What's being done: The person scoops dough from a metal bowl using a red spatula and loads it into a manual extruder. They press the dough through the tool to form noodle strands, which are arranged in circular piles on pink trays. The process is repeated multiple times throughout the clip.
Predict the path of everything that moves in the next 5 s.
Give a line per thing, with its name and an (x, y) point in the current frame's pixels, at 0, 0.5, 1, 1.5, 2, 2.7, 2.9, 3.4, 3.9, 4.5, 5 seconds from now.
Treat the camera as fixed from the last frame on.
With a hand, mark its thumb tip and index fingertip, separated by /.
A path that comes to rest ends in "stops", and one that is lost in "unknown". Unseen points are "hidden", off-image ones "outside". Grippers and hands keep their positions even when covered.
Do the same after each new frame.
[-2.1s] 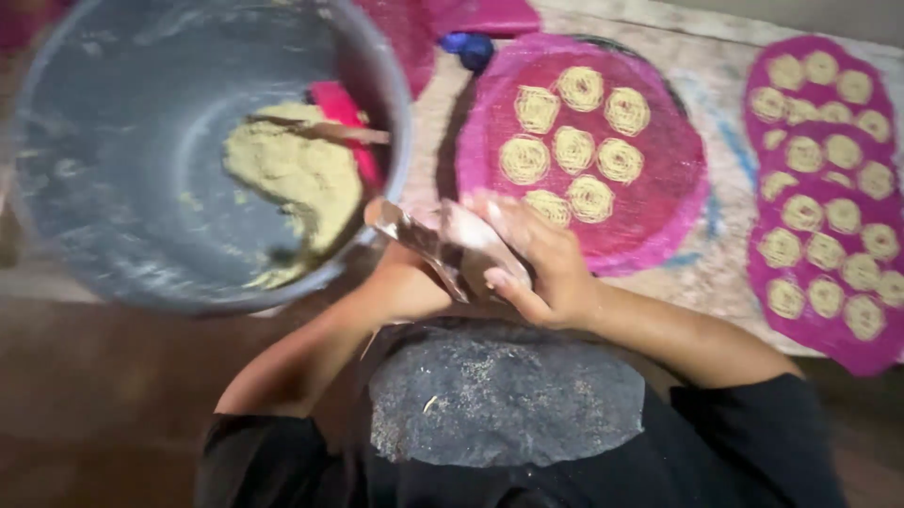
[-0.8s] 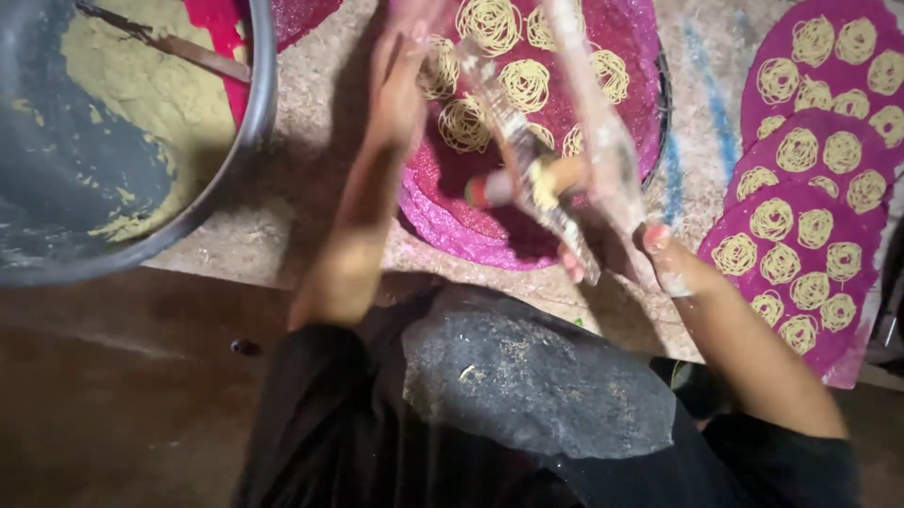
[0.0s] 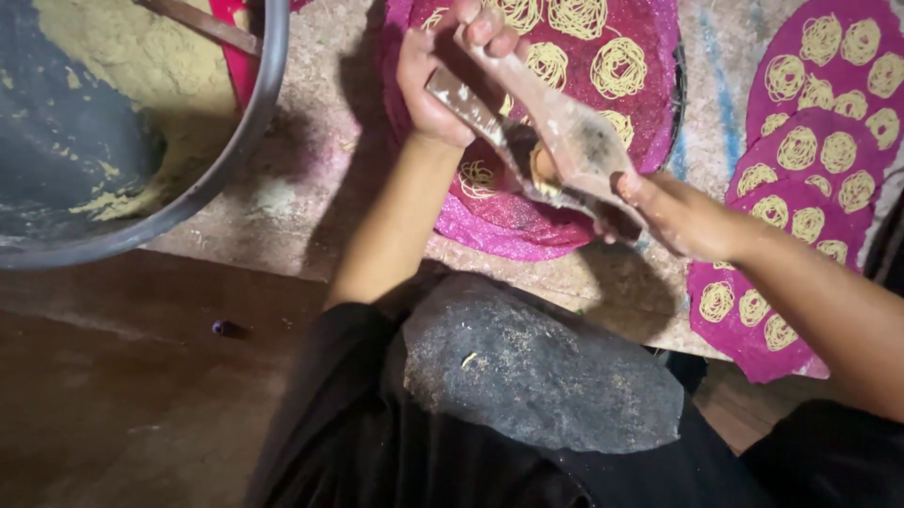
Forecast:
wooden dough press: (558, 145) (561, 135) (559, 110) (599, 204) (603, 193) (627, 164) (628, 161) (736, 135) (713, 96) (727, 111) hidden
dark red mesh sheet with noodle nests: (544, 87) (544, 87) (544, 87) (544, 87) (544, 87) (544, 87) (544, 87) (544, 87) (544, 87) (529, 101) (679, 193)
left hand: (420, 24)/(460, 28) outside/(466, 12) (465, 122)/(482, 101) (472, 92)/(559, 61) (506, 56)/(541, 83) (523, 18)/(571, 54) (543, 80)/(572, 89) (452, 194)/(467, 159) (410, 124)/(397, 85) (404, 85)/(393, 76) (600, 111)/(601, 97)
right hand: (627, 185)/(600, 224) (628, 175)/(606, 210) (623, 168)/(588, 174) (677, 228)/(610, 247) (661, 224)/(632, 257) (676, 202)/(651, 225) (684, 208)/(653, 230) (718, 176)/(709, 177) (693, 113)/(754, 85) (654, 82)/(667, 66) (798, 253)/(800, 248)

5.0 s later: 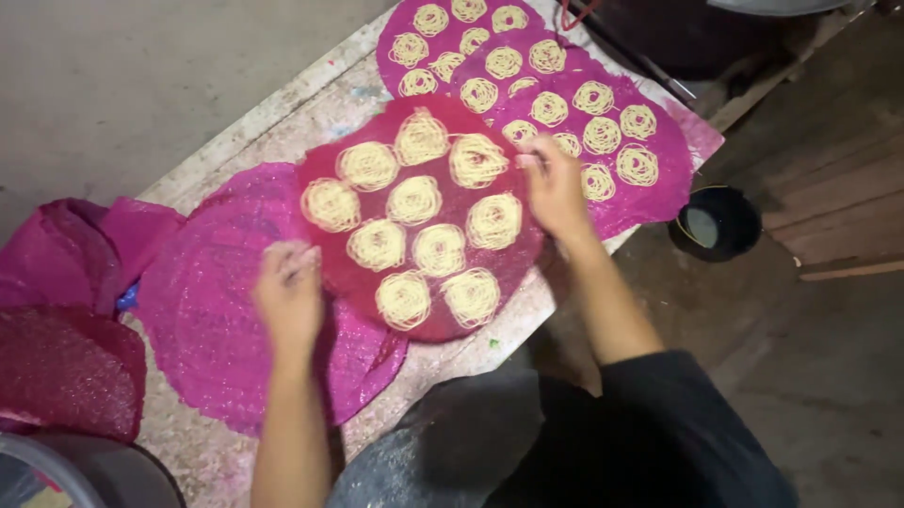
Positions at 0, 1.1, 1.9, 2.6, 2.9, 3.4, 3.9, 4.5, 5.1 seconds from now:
wooden dough press: hidden (378, 97) (286, 314) (281, 318) (255, 308) (263, 269) (229, 308) (218, 310) (201, 281)
dark red mesh sheet with noodle nests: (421, 219) (533, 186) stops
left hand: (312, 256)/(304, 250) (279, 361)/(260, 343) (116, 404)/(156, 372) (126, 406)/(165, 379) (114, 385)/(142, 351) (300, 370)/(266, 341) (73, 377)/(104, 364) (62, 377)/(100, 371) (154, 323)/(194, 289)
right hand: (518, 154)/(516, 149) (388, 140)/(386, 105) (322, 282)/(372, 287) (310, 295)/(348, 291) (287, 291)/(305, 283) (289, 260)/(322, 262) (253, 282)/(300, 276) (234, 278)/(278, 272) (223, 255)/(262, 254)

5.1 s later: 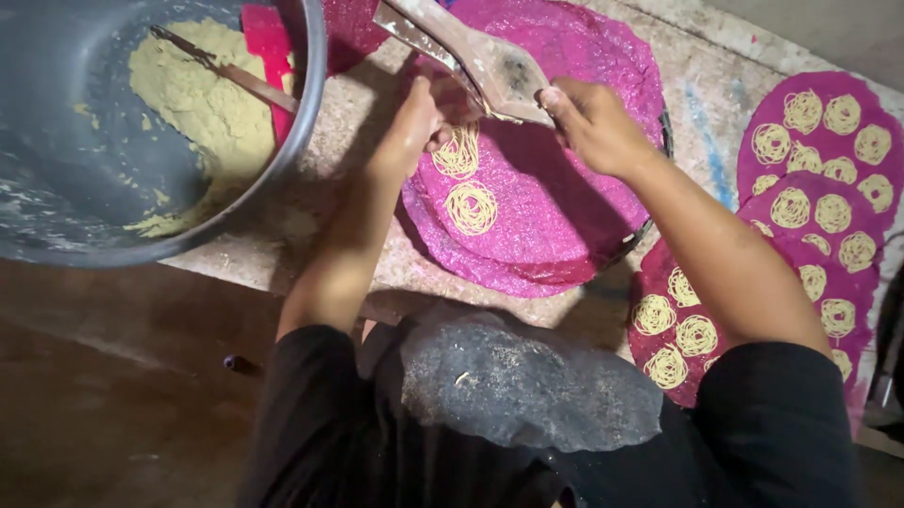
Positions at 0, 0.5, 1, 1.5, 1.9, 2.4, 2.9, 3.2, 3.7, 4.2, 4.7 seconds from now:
wooden dough press: (492, 73) (601, 87) (734, 194) (745, 228) (760, 245) (752, 252) (517, 258) (326, 383) outside outside outside
wooden-handled dough knife: (229, 71) (229, 71) (229, 71) (229, 71) (229, 71) (229, 71) (229, 71) (229, 71) (229, 71) (210, 40) (229, 98)
left hand: (427, 52)/(465, 63) (441, 127)/(445, 109) (469, 114)/(473, 110) (471, 119)/(470, 110) (465, 116)/(460, 117) (439, 133)/(464, 122) (514, 275)/(558, 228) (335, 367)/(373, 331) outside (13, 144)/outside (11, 143)/outside
right hand: (547, 91)/(553, 120) (639, 133)/(597, 157) (740, 247)/(684, 233) (753, 283)/(700, 256) (760, 304)/(704, 282) (752, 306)/(703, 279) (580, 335)/(617, 280) (384, 391)/(393, 322) (156, 137)/(174, 115) (236, 50)/(230, 24) (253, 111)/(271, 116)

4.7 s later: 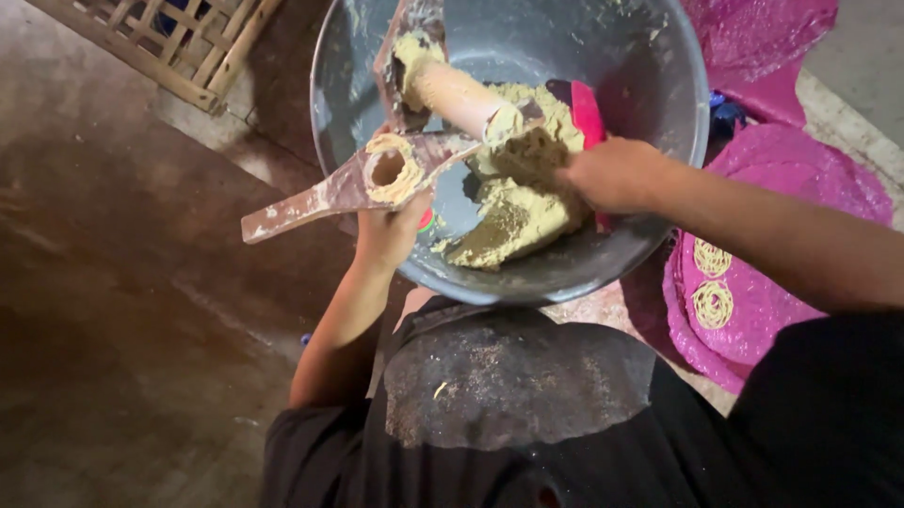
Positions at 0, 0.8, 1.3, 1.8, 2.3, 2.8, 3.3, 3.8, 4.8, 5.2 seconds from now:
wooden dough press: (398, 152) (467, 169) (429, 146) (445, 144) (446, 149) (401, 98) (385, 56) (380, 130) (638, 293) (736, 391)
wooden-handled dough knife: (544, 167) (543, 164) (498, 190) (523, 163) (498, 180) (476, 151) (474, 149) (614, 42) (572, 162) (572, 162)
left hand: (423, 185)/(393, 133) (476, 194)/(488, 141) (448, 184)/(456, 116) (477, 181)/(468, 108) (457, 176)/(472, 109) (420, 100)/(395, 20) (423, 87)/(384, 17) (371, 193)/(389, 155) (581, 313)/(605, 270) (723, 421)/(762, 397)
right hand: (573, 188)/(576, 192) (603, 199)/(590, 178) (553, 206)/(539, 183) (600, 183)/(569, 160) (559, 202)/(544, 176) (507, 197)/(500, 148) (504, 188)/(497, 149) (665, 76)/(654, 34) (789, 352)/(885, 254) (752, 439)/(834, 403)

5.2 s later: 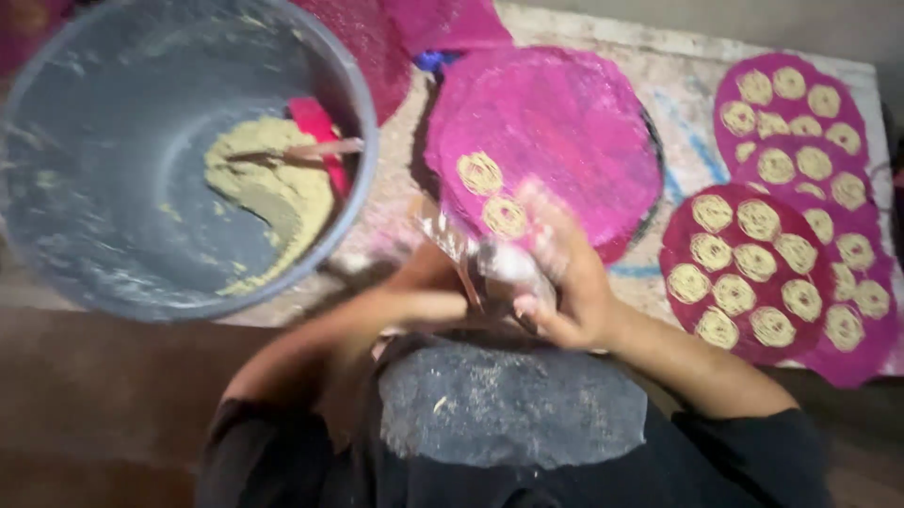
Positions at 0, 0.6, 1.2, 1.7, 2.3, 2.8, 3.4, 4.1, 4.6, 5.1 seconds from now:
wooden dough press: (492, 271) (715, 221) (583, 195) (570, 169) (547, 157) (552, 156) (602, 139) (548, 112) (533, 89) (541, 80)
round pink mesh sheet: (544, 152) (551, 152) (563, 171) stops
left hand: (508, 306)/(530, 266) (477, 113)/(460, 102) (475, 176)/(441, 142) (469, 93)/(497, 69) (440, 70)/(469, 75) unknown
right hand: (529, 308)/(542, 232) (697, 303)/(665, 234) (659, 228)/(582, 232) (645, 193)/(606, 236) (612, 183)/(595, 212) (611, 176)/(588, 194) (658, 169)/(602, 191) (597, 127)/(588, 175) (581, 106)/(581, 148) (592, 93)/(583, 127)

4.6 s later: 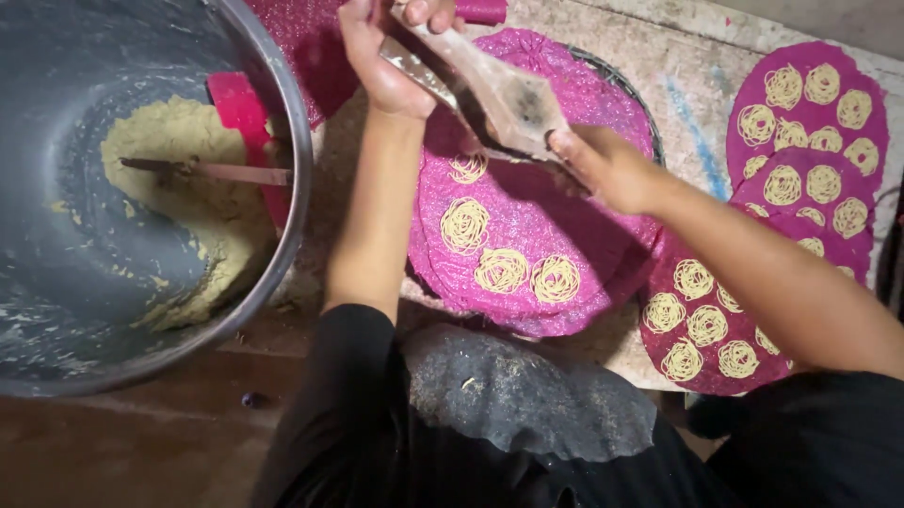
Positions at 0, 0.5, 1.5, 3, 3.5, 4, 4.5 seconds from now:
wooden dough press: (501, 110) (514, 93) (611, 91) (552, 78) (556, 59) (572, 42) (593, 37)
left hand: outside/(400, 3) outside (469, 128)/(474, 122) outside outside outside (516, 75)/(520, 20)
right hand: (559, 134)/(556, 172) (574, 120)/(561, 147) (657, 135)/(599, 147) (599, 108)/(594, 150) (603, 91)/(597, 110) (617, 79)/(614, 114) (628, 75)/(616, 107)

